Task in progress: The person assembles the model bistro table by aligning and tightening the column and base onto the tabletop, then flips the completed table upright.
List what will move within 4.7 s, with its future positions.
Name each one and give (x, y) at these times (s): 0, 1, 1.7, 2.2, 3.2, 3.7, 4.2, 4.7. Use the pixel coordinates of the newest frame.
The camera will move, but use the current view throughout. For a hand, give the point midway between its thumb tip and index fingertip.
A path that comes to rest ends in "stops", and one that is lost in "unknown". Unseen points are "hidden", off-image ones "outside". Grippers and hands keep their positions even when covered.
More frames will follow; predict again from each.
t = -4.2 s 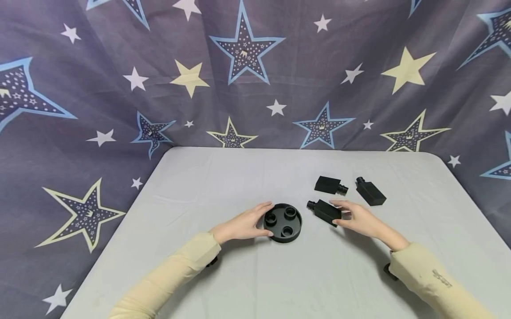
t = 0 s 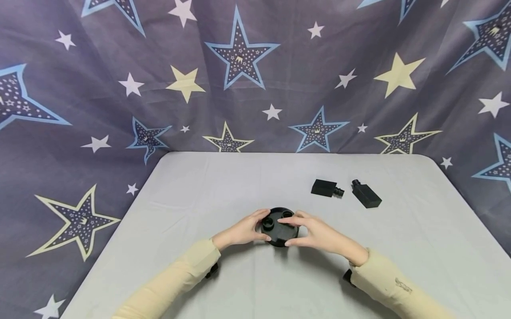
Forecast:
left hand: (266, 223) (266, 222) (266, 222) (266, 222) (266, 223) (264, 224) (274, 228) (281, 232)
right hand: (277, 231) (278, 217) (283, 221) (287, 222) (282, 230) (285, 230) (308, 218) (334, 202)

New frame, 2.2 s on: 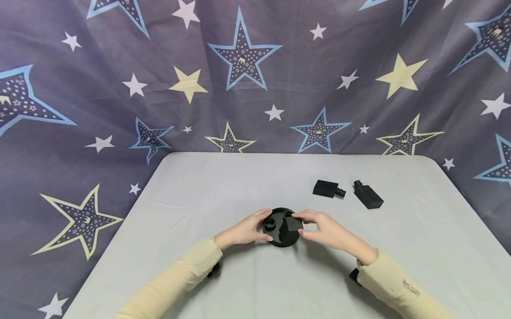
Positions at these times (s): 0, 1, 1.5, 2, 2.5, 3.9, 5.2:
round black tabletop with three sockets: (281, 227) (282, 227) (283, 227) (283, 228) (284, 227) (291, 226) (292, 224)
left hand: (267, 223) (267, 223) (266, 224) (275, 228) (283, 232) (278, 226) (275, 221)
right hand: (289, 222) (284, 230) (287, 230) (310, 218) (336, 203) (363, 196) (364, 193)

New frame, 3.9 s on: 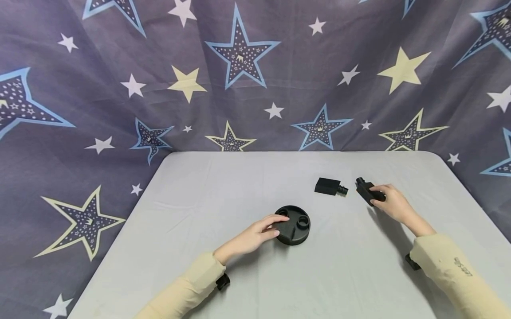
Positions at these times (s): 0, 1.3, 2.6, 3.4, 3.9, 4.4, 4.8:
black square table leg: (370, 192) (367, 193) (332, 210) (316, 215) (310, 217) stops
right hand: (365, 194) (366, 190) (328, 204) (309, 207) (302, 208) (305, 208) (307, 211)

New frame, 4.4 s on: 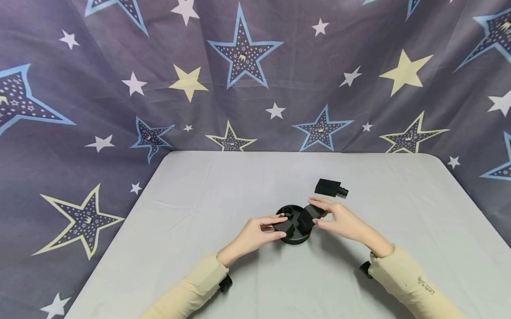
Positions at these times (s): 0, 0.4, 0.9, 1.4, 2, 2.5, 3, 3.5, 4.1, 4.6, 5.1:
black square table leg: (284, 228) (284, 228) (284, 228) (284, 228) (284, 228) (284, 228) (284, 228) (284, 228) (284, 228) (283, 226) (278, 218)
left hand: (280, 226) (281, 226) (280, 226) (280, 225) (281, 225) (281, 225) (280, 225) (281, 225) (280, 225) (277, 223) (271, 214)
right hand: (305, 209) (307, 212) (307, 218) (300, 215) (295, 211) (297, 208) (304, 207) (309, 211) (308, 213) (309, 218) (308, 219)

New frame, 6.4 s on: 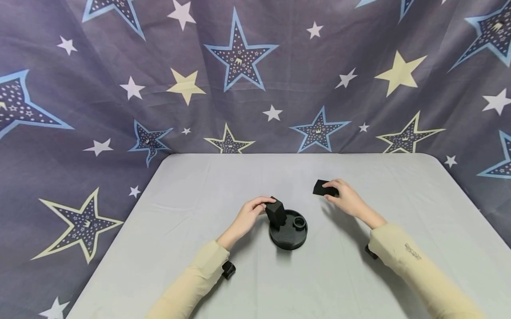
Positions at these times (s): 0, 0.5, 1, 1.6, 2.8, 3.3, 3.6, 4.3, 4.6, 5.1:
black square table leg: (327, 189) (324, 187) (324, 188) (324, 188) (319, 199) (308, 207) (303, 210) (301, 216) stops
right hand: (318, 190) (315, 185) (315, 185) (317, 184) (317, 195) (308, 202) (303, 206) (301, 212) (297, 213) (291, 214)

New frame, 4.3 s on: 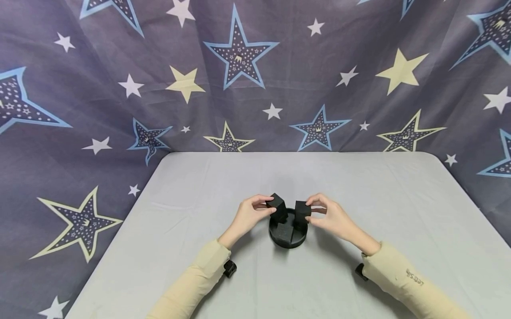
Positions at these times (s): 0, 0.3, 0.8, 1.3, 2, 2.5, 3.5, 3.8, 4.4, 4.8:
right hand: (301, 211) (297, 211) (291, 213) (289, 212) (291, 205) (296, 203) (303, 207) (300, 210) (299, 215) (291, 211)

